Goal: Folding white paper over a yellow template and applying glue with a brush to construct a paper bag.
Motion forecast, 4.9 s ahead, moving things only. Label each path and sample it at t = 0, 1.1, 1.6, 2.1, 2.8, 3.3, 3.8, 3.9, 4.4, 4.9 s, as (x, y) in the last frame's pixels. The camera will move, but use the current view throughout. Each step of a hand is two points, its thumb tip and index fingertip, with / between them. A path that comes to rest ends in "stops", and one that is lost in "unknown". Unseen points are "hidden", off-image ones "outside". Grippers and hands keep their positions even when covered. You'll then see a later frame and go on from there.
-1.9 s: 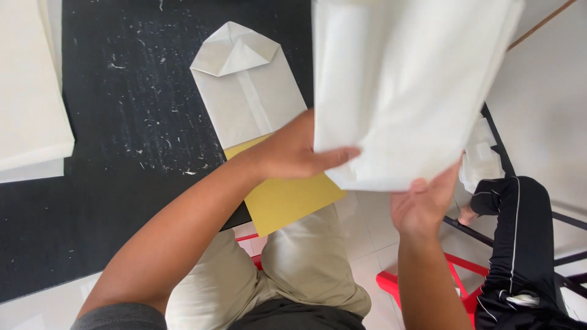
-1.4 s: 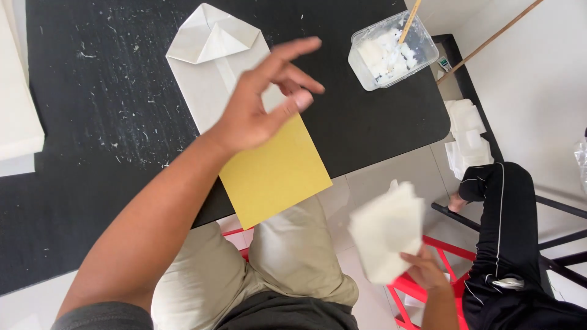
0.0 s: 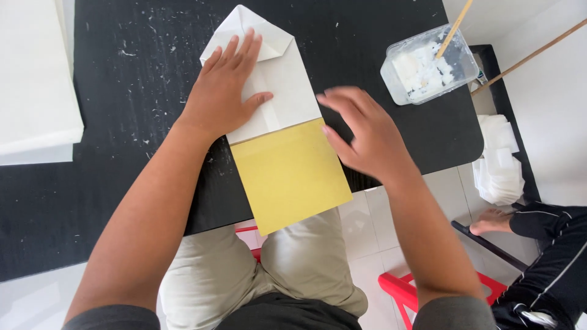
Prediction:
clear plastic tub of glue: (429, 65) (416, 59) (396, 51) stops
long wooden glue brush: (455, 27) (455, 27) (455, 27) (481, 3) (487, 6) (496, 4) (491, 7) (492, 6) (489, 4) (496, 22)
left hand: (268, 92)/(258, 40) (243, 72)/(242, 49) (240, 73)/(241, 52) (236, 70)/(240, 45) (238, 69)/(244, 40) (239, 68)/(243, 47) (238, 68)/(244, 46) (238, 68)/(243, 46) (238, 68)/(243, 46) (238, 68)/(237, 46)
right hand: (328, 126)/(323, 101) (433, 3)/outside (442, 46)/(459, 53) (465, 10)/(467, 16) (491, 9)/(492, 13) (493, 7)/(497, 19) (501, 9)/(499, 11) (504, 11)/(503, 11) (483, 11)/(485, 12) (515, 26)/(512, 17)

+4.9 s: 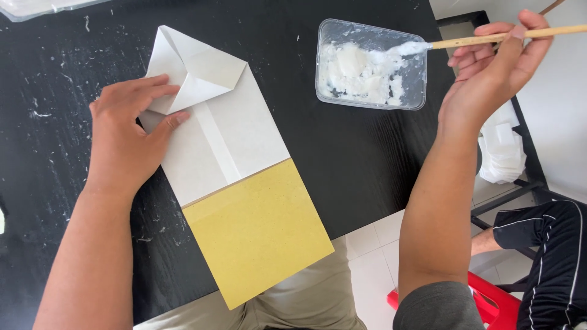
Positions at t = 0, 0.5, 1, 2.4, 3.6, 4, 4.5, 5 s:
white paper folded around yellow template: (232, 170) (205, 166) (205, 187) (220, 184) stops
long wooden glue brush: (495, 38) (501, 42) (450, 35) (2, 82) (0, 85) (1, 81) (1, 81) (10, 80)
left hand: (180, 116)/(174, 90) (150, 89)/(174, 75) (196, 139)/(193, 104) (249, 189)/(214, 136) (248, 189)/(218, 138) (248, 190)/(222, 141) (242, 184)/(230, 147) (242, 181)/(230, 146)
right hand: (520, 33)/(516, 19) (488, 36)/(499, 24) (475, 15)/outside (198, 75)/(219, 45) (203, 71)/(218, 42) (193, 71)/(212, 43) (194, 66)/(205, 40) (191, 65)/(199, 33)

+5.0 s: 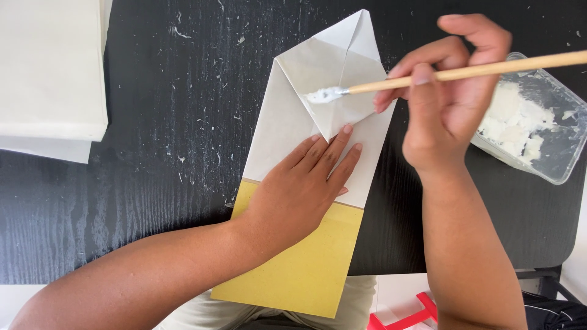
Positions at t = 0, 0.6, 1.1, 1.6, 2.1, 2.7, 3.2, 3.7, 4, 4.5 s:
long wooden glue brush: (463, 72) (485, 83) (555, 69) (553, 64) (543, 74) (557, 31) (530, 53) (513, 44) outside (537, 61)
left hand: (346, 185)/(356, 148) (346, 183)/(356, 147) (347, 194)/(355, 150) (350, 204)/(351, 153) (362, 231)/(359, 156) (361, 228)/(357, 154) (361, 226)/(358, 154) (360, 223)/(357, 151) (356, 215)/(358, 149) (341, 159)/(316, 146)
right hand: (421, 64)/(446, 31) (426, 76)/(451, 47) (420, 81)/(439, 53) (419, 93)/(443, 68) (419, 94)/(436, 75) (412, 80)/(430, 52) (404, 72)/(426, 45) (400, 75)/(414, 48) (469, 54)/(484, 32) (507, 43)/(519, 23)

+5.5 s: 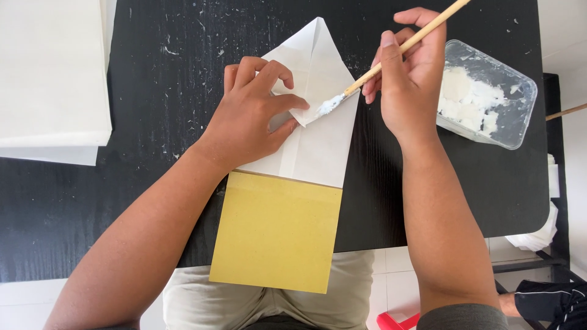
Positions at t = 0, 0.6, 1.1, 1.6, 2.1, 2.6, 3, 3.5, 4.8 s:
long wooden glue brush: (402, 49) (406, 48) (412, 38) (428, 35) (425, 31) (441, 30) (444, 28) (442, 22) (470, 14)
right hand: (386, 34)/(395, 22) (384, 37)/(393, 25) (383, 35)/(393, 22) (385, 48)/(391, 29) (381, 38)/(392, 31) (399, 30)/(411, 29) (400, 30)/(411, 28) (393, 32)/(405, 27) (401, 38)/(415, 18)

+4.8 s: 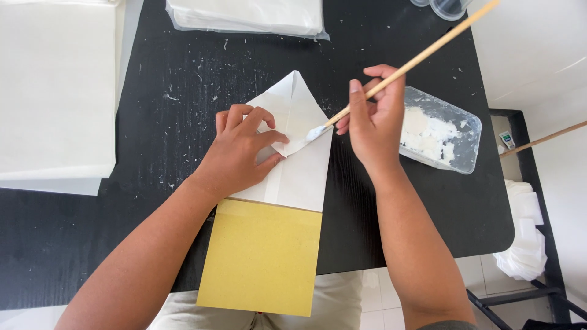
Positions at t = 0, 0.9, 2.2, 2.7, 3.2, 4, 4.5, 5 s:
white paper folded around yellow template: (271, 194) (271, 194) (294, 190) stops
long wooden glue brush: (405, 68) (548, 110) (514, 113) stops
left hand: (279, 155)/(284, 141) (285, 157)/(290, 134) (264, 148)/(268, 129) (266, 137)/(268, 128) (267, 134)/(266, 118) (267, 154)/(268, 134) (254, 155)/(256, 146) (286, 161)/(281, 122)
right hand: (358, 85)/(367, 70) (519, 103)/(519, 105) (299, 153)/(284, 122) (298, 138)/(291, 117) (296, 136)/(294, 111) (293, 145)/(288, 131) (282, 147)/(280, 120) (294, 142)/(292, 122)

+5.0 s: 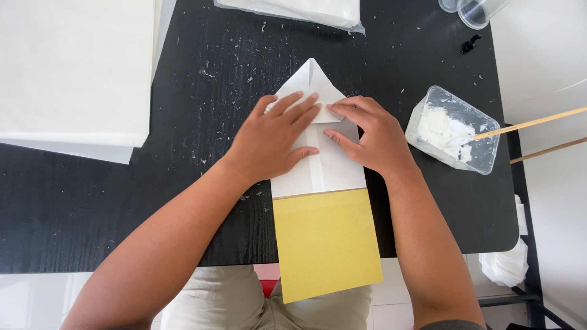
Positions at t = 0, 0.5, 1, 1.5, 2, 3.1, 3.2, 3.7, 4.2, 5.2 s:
left hand: (320, 149)/(316, 111) (314, 151)/(305, 118) (290, 133)/(284, 119) (287, 137)/(282, 128) (284, 138)/(279, 128) (296, 141)/(295, 121) (298, 135)/(293, 122) (312, 146)/(304, 110) (320, 149)/(315, 119) (289, 141)/(291, 125)
right hand: (328, 131)/(328, 111) (324, 140)/(320, 116) (330, 134)/(331, 109) (311, 136)/(312, 107) (308, 139)/(307, 110) (309, 142)/(311, 105) (304, 139)/(306, 105) (310, 135)/(318, 97) (311, 136)/(318, 95) (310, 133)/(312, 102)

